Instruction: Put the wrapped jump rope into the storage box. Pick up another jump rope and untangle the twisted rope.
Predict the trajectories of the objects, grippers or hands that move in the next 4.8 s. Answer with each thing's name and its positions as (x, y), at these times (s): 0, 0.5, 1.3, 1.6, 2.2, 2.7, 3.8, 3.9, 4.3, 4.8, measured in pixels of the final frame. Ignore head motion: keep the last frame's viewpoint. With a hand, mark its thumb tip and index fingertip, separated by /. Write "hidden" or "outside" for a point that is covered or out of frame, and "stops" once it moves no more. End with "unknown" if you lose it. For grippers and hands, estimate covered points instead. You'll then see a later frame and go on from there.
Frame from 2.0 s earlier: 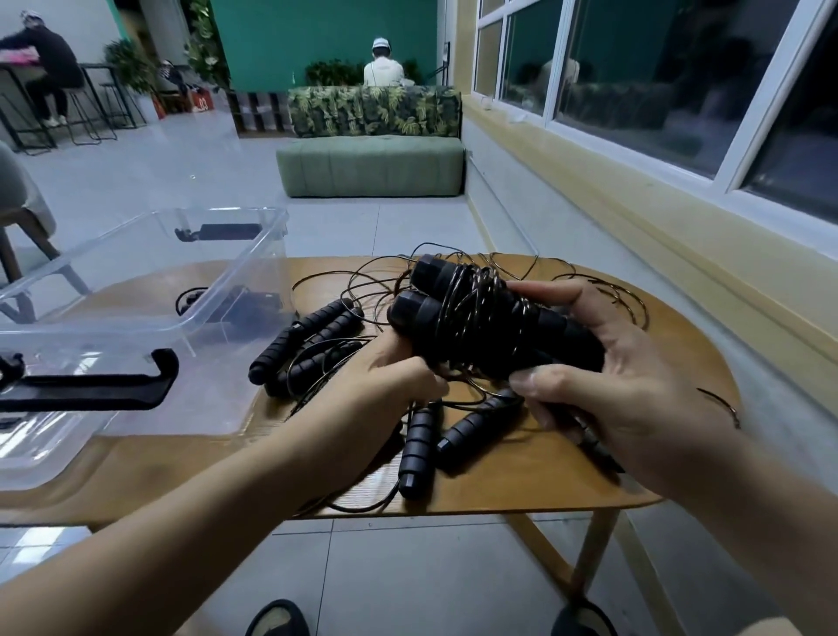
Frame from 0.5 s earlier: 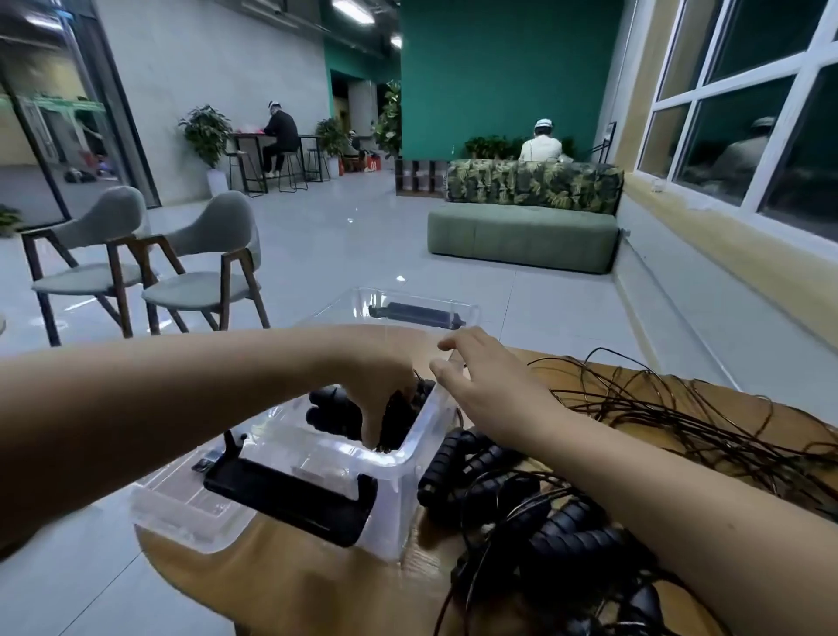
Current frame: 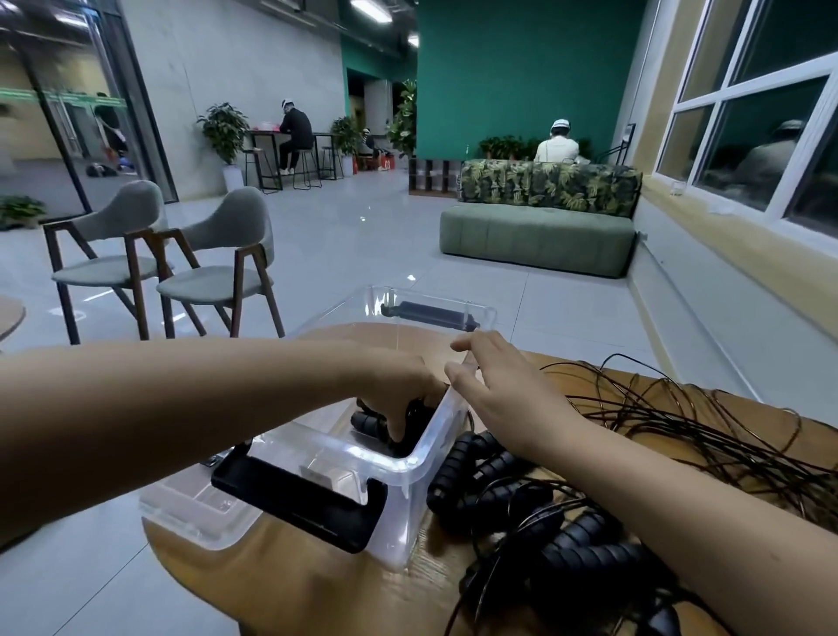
left hand: (396, 441)/(420, 407) (408, 438)/(422, 400) (449, 381)/(459, 359) (493, 369)/(506, 345) (636, 585)/(626, 547) (648, 550)/(645, 544) (762, 542)/(760, 515) (756, 509)/(744, 535) (759, 498)/(746, 531) outside
right hand: (451, 363)/(451, 348) (450, 362)/(451, 347) (522, 411)/(511, 365) (623, 477)/(602, 434) outside outside outside outside outside (834, 598)/outside

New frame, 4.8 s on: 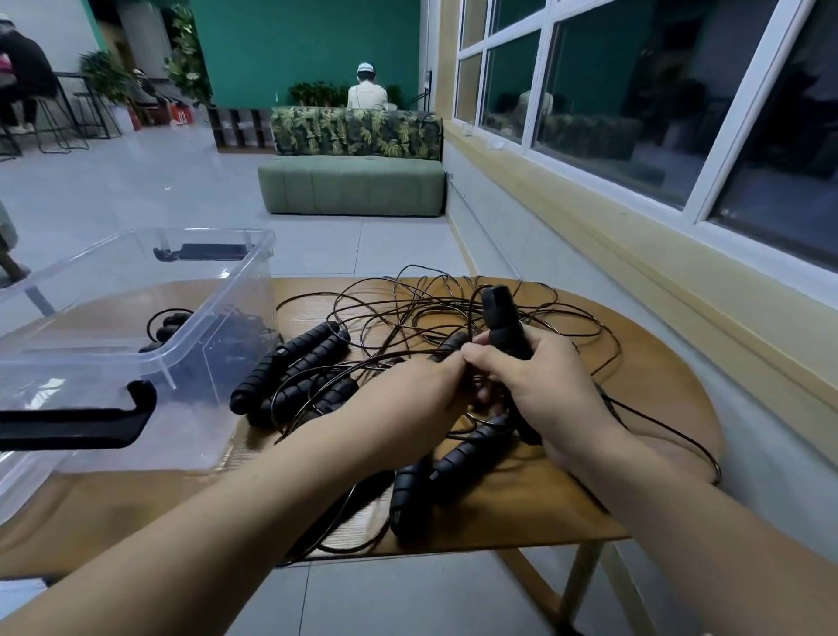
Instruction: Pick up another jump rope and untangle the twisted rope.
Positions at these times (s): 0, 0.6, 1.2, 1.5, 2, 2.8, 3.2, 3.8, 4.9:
loose black jump rope: (511, 354) (532, 358) (551, 347) (612, 308) (567, 298) (565, 295) (561, 298) (556, 295) (613, 278)
left hand: (475, 383)/(480, 366) (462, 355)/(458, 370) (478, 361)/(461, 391) (456, 341)/(443, 364) (506, 292)/(496, 316) (504, 313)/(500, 342) (503, 358)/(506, 377) (491, 297)/(485, 332) (482, 366)/(483, 352)
right hand: (466, 347)/(473, 346) (479, 340)/(481, 340) (502, 326)/(505, 337) (565, 279)/(576, 286) (515, 274)/(531, 285) (515, 278)/(513, 280) (514, 273)/(514, 286) (509, 265)/(503, 267) (567, 251)/(576, 261)

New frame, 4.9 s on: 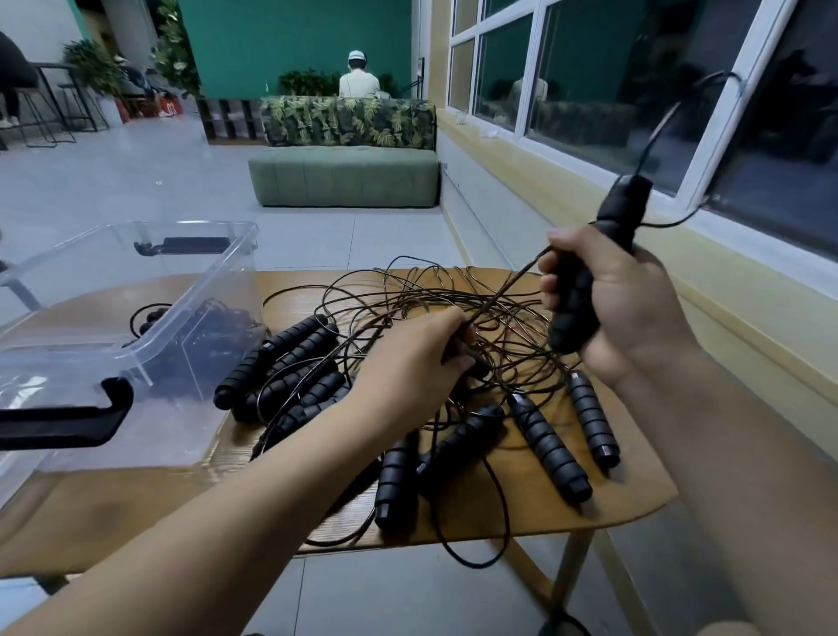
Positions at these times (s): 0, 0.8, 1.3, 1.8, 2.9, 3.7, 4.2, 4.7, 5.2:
loose black jump rope: (597, 265) (550, 279) (508, 314) (583, 261) (516, 294) (524, 285) (518, 295) (521, 288) (560, 265)
left hand: (467, 357)/(468, 342) (449, 343)/(438, 344) (458, 312)/(451, 319) (436, 326)/(425, 338) (436, 302)/(414, 318) (439, 299)/(417, 319) (448, 314)/(419, 320) (475, 334)/(474, 281) (436, 312)/(442, 312)
right hand: (549, 238)/(558, 248) (500, 255)/(501, 269) (461, 298)/(466, 304) (537, 231)/(538, 243) (470, 265)/(472, 272) (475, 258)/(478, 259) (475, 273)/(476, 281) (476, 266)/(477, 273) (513, 237)/(516, 245)

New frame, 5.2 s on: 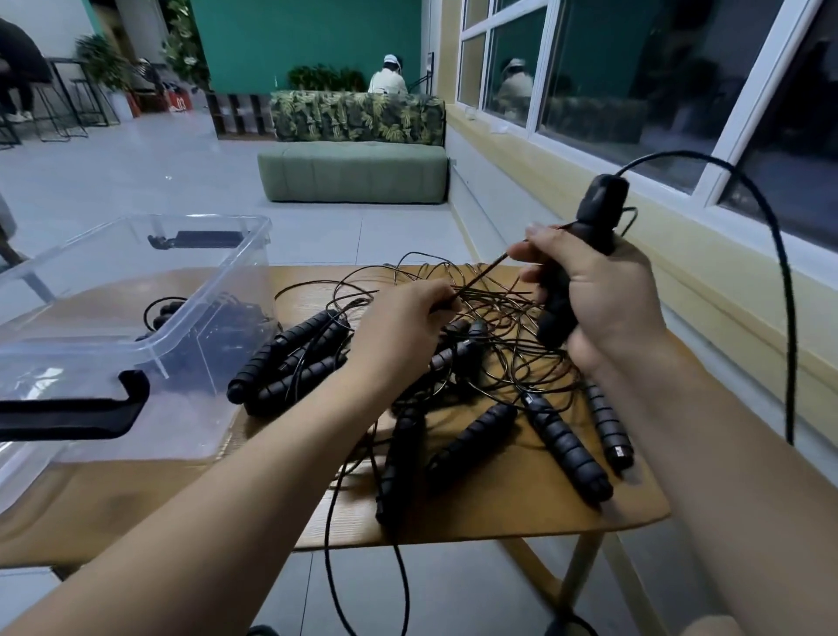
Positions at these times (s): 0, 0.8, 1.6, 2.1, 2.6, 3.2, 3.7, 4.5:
loose black jump rope: (580, 262) (565, 268) (545, 279) (593, 273) (575, 275) (573, 273) (535, 299) (522, 308)
left hand: (451, 309)/(456, 309) (445, 308)/(431, 306) (501, 356)/(458, 310) (410, 268)/(412, 277) (388, 257)/(380, 212) (492, 246)/(492, 291) (465, 308)/(468, 324) (470, 309)/(468, 333)
right hand: (533, 234)/(535, 242) (519, 239)/(518, 251) (502, 253)/(502, 260) (552, 243)/(554, 249) (536, 240)/(536, 252) (527, 243)/(530, 251) (484, 272)/(488, 276) (475, 288)/(479, 293)

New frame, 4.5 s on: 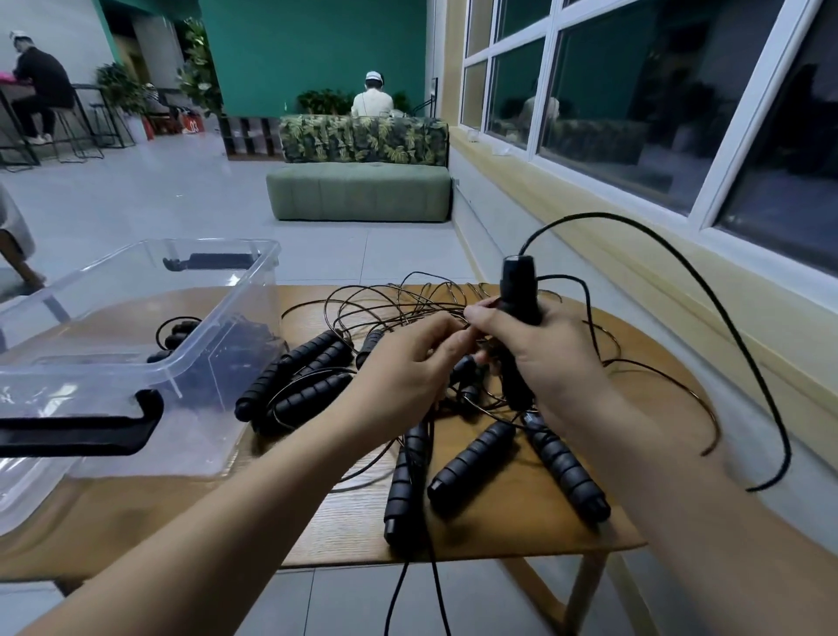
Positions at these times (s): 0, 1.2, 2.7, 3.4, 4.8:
loose black jump rope: (519, 332) (611, 274) (608, 279) (518, 325) (597, 282)
left hand: (469, 333)/(467, 356) (424, 346)/(422, 357) (418, 343)/(409, 364) (449, 358)/(444, 368) (412, 332)/(410, 351)
right hand: (473, 312)/(477, 316) (565, 246)/(563, 248) (558, 251)/(559, 254) (469, 310)/(471, 319) (550, 248)/(547, 252)

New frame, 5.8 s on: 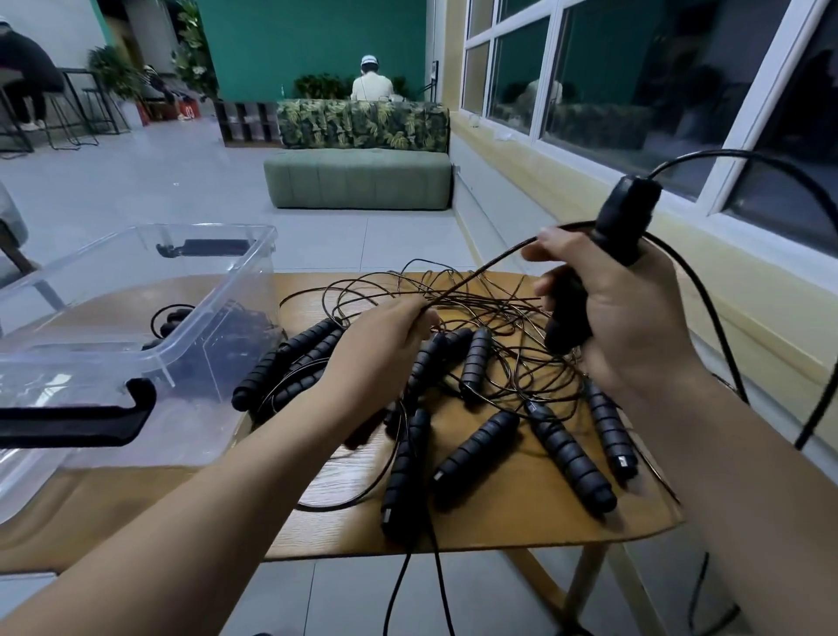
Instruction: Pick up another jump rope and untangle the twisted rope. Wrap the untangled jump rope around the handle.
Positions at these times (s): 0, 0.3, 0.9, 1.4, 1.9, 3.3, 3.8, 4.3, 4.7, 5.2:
loose black jump rope: (601, 265) (533, 302) (550, 285) (581, 281) (561, 305) (451, 377) (445, 379) (445, 362) (476, 344) (510, 249)
left hand: (429, 311)/(422, 330) (450, 298)/(449, 310) (442, 334)/(433, 347) (440, 308)/(433, 331) (414, 292)/(428, 319) (437, 290)/(461, 316) (445, 268)/(453, 301) (435, 273)/(419, 292) (424, 260)/(411, 227) (354, 215)/(398, 271)
right hand: (548, 237)/(545, 246) (478, 286)/(478, 280) (494, 273)/(495, 275) (531, 254)/(524, 254) (524, 260)/(506, 277) (459, 325)/(445, 321) (447, 331)/(436, 316) (418, 338)/(394, 375) (449, 327)/(438, 357) (521, 278)/(505, 298)

